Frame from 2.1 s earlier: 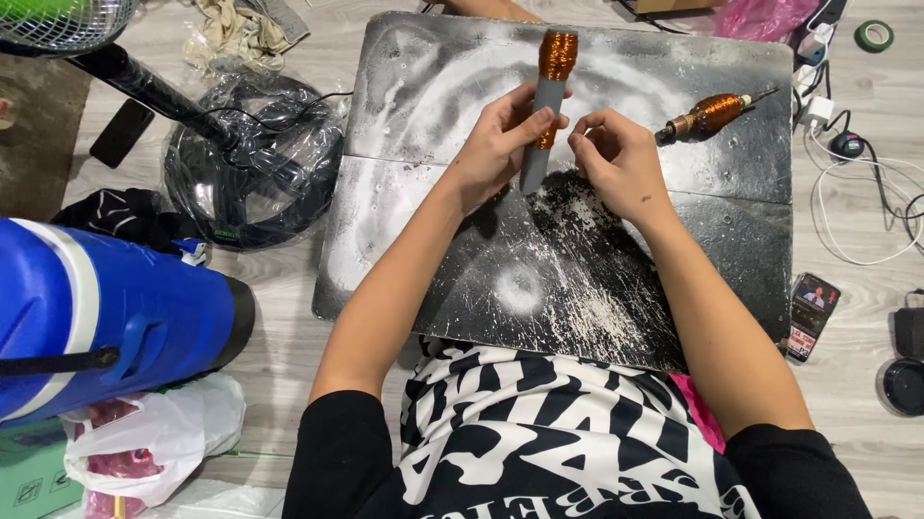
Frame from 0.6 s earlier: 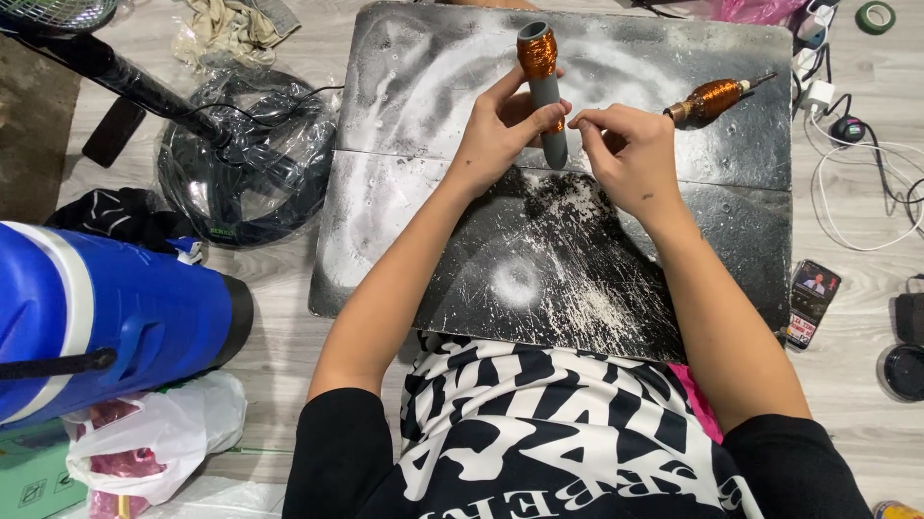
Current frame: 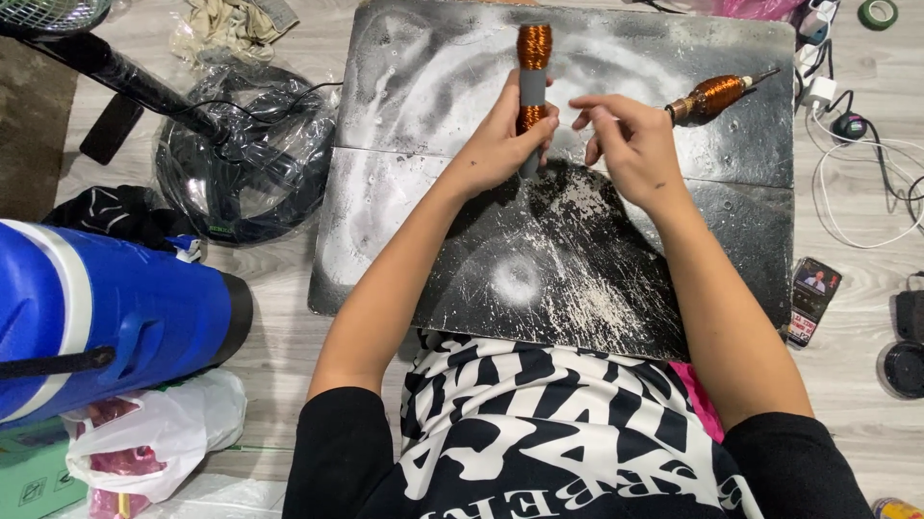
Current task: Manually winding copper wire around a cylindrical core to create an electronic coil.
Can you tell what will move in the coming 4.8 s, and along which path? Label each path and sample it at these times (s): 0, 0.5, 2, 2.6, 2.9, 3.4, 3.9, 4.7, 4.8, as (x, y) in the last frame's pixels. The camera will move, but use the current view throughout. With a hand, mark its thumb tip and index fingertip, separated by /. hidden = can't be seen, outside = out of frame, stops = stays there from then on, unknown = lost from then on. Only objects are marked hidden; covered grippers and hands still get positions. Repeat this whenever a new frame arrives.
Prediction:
gray tube wound with copper wire coils: (533, 98) (500, 80) (513, 82) stops
left hand: (555, 119)/(552, 67) (528, 91)/(515, 53) (541, 98)/(528, 55) stops
right hand: (593, 115)/(571, 108) (599, 136)/(576, 106) (591, 115)/(585, 93) (565, 145)/(573, 82) (587, 133)/(583, 94) (596, 121)/(588, 112) (589, 116)/(583, 117) (583, 129)/(578, 110) (579, 132)/(581, 108)

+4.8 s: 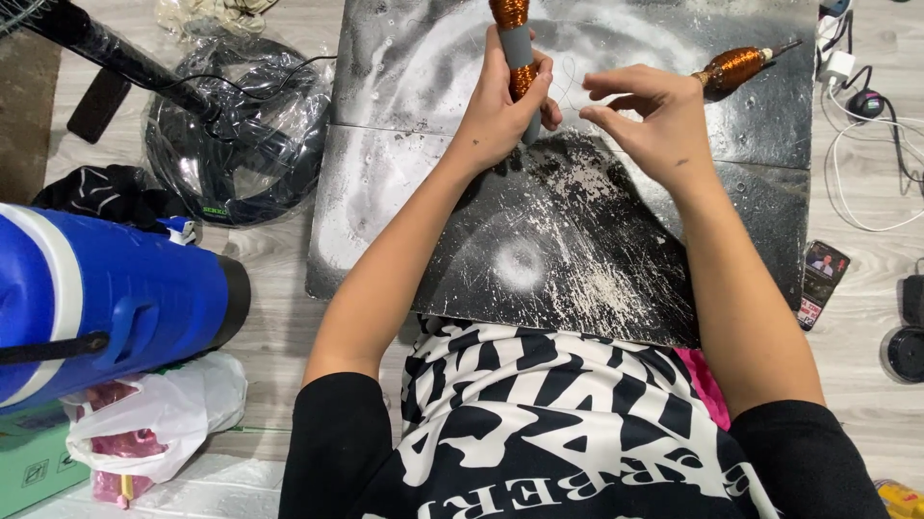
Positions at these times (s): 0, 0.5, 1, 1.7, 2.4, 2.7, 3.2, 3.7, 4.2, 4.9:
gray tube wound with copper wire coils: (518, 58) (549, 80) (552, 84) (542, 76) (540, 73) (539, 72) (538, 70) (534, 65) (528, 62) (486, 46)
left hand: (550, 75)/(531, 25) (568, 108)/(564, 46) (570, 116)/(568, 49) (565, 104)/(556, 42) (560, 104)/(552, 35) (559, 103)/(553, 33) (560, 99)/(553, 37) (559, 93)/(552, 38) (557, 85)/(544, 33) (513, 75)/(512, 29)
right hand: (586, 110)/(588, 84) (599, 116)/(587, 91) (589, 124)/(580, 109) (600, 120)/(592, 124) (605, 99)/(605, 91) (605, 99)/(602, 86) (618, 87)/(613, 72) (602, 106)/(625, 122) (617, 85)/(620, 95) (613, 89)/(609, 68)

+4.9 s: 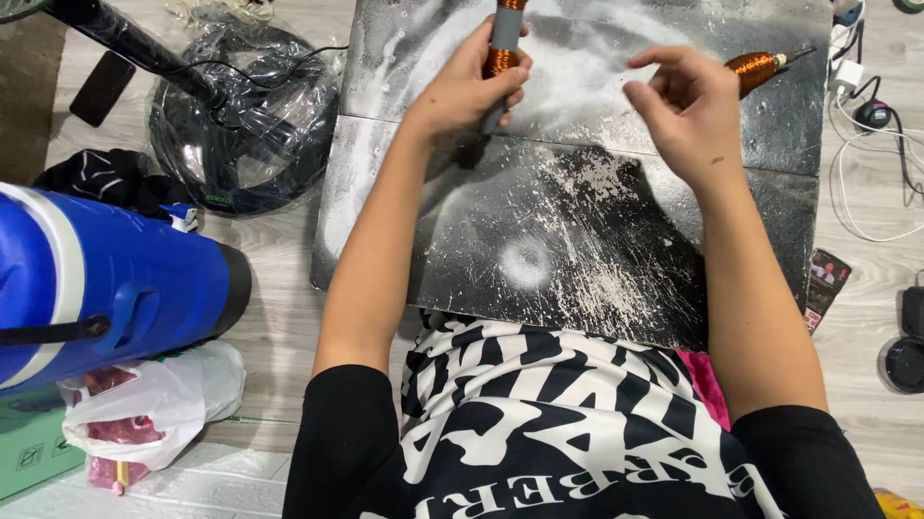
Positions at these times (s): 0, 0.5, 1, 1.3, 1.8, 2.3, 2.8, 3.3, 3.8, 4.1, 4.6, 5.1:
gray tube wound with copper wire coils: (504, 40) (456, 34) (531, 67) (552, 73) (557, 59) (572, 80) (585, 76) (560, 59) (587, 94) (563, 54) (588, 104) (568, 54)
left hand: (529, 71)/(531, 24) (478, 74)/(485, 33) (536, 110)/(548, 66) (567, 116)/(579, 67) (572, 71)/(588, 44) (580, 96)/(595, 53) (596, 100)/(605, 51) (578, 88)/(570, 38) (596, 128)/(602, 81) (580, 82)/(570, 33) (593, 135)/(600, 91) (580, 76)/(576, 38)
right hand: (632, 89)/(628, 67) (623, 111)/(612, 118) (594, 116)/(594, 82) (571, 131)/(570, 124) (595, 106)/(600, 101) (609, 96)/(611, 97) (583, 100)/(567, 108) (588, 111)/(573, 119) (585, 126)/(582, 129) (555, 153)/(540, 150) (628, 79)/(614, 77) (562, 149)/(553, 152)

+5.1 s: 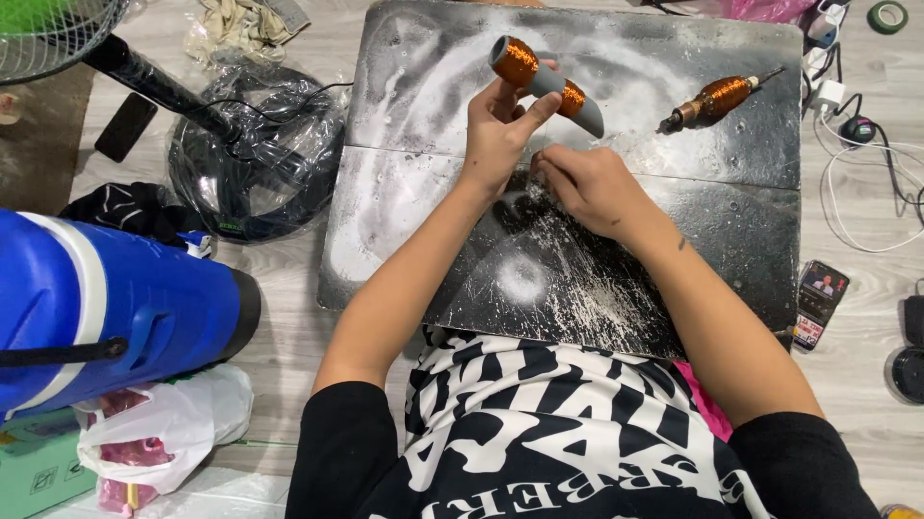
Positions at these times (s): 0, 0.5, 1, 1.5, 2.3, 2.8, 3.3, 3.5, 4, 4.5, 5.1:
gray tube wound with copper wire coils: (549, 87) (573, 127) (566, 114) (556, 92) (586, 133) (566, 100) (561, 113) (572, 125) (577, 112) (559, 106) (577, 119)
left hand: (561, 105)/(556, 72) (580, 142)/(586, 112) (574, 138)/(576, 102) (569, 114)/(564, 83) (591, 157)/(599, 123) (576, 124)/(575, 90) (568, 134)/(571, 104) (578, 149)/(582, 117) (580, 132)/(585, 98) (569, 125)/(566, 102) (581, 139)/(586, 110)
right hand: (549, 171)/(540, 174) (619, 111)/(606, 106) (575, 139)/(571, 141) (560, 161)/(548, 158) (619, 112)/(607, 112) (555, 167)/(545, 173) (621, 114)/(607, 110) (630, 106)/(614, 106) (564, 146)/(557, 147) (608, 119)/(594, 116) (567, 138)/(556, 120)

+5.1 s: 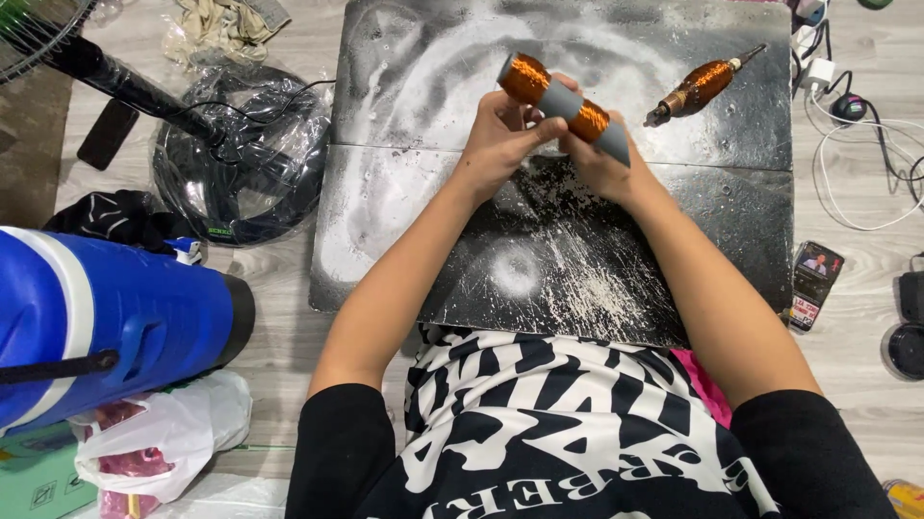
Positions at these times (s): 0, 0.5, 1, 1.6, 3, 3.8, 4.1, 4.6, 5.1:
gray tube wound with copper wire coils: (564, 107) (540, 79) (565, 89) (572, 108) (536, 72) (542, 86) (540, 88) (547, 96) (535, 84)
left hand: (570, 127)/(573, 97) (553, 96)/(551, 70) (567, 111)/(570, 73) (568, 125)/(569, 97) (550, 87)/(545, 47) (553, 115)/(551, 63) (552, 115)/(552, 66) (557, 119)/(559, 79) (550, 109)/(552, 61)
right hand: (556, 127)/(544, 109) (575, 123)/(559, 125) (553, 137)/(545, 138) (576, 119)/(561, 108) (558, 132)/(545, 139) (592, 106)/(581, 104) (584, 118)/(583, 113) (572, 126)/(570, 117) (559, 134)/(553, 132)

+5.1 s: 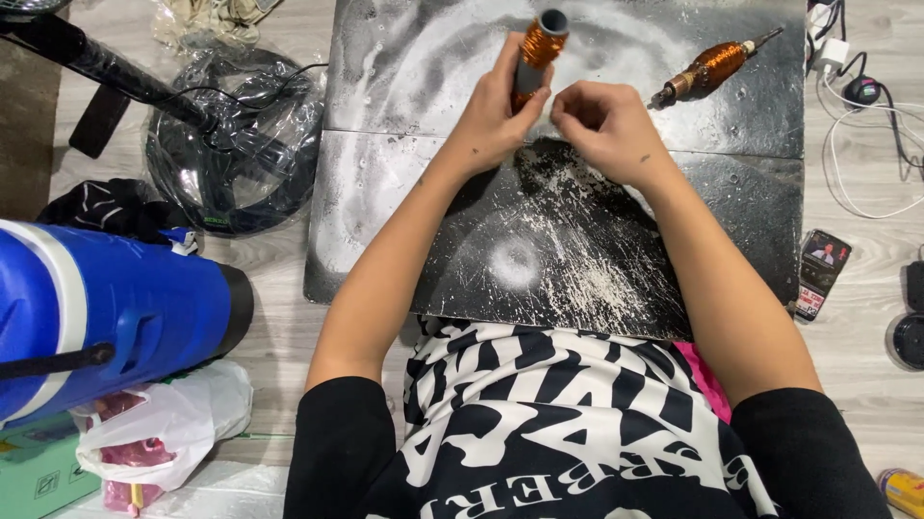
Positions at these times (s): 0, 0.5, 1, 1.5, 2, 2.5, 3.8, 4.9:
left hand: (548, 95)/(549, 44) (555, 98)/(558, 49) (553, 99)/(551, 49) (556, 103)/(556, 50) (559, 106)/(560, 54) (559, 103)/(556, 38) (556, 108)/(557, 47) (561, 112)/(556, 41)
right hand: (558, 122)/(552, 119) (584, 91)/(580, 87) (578, 105)/(576, 96) (576, 111)/(571, 103) stops

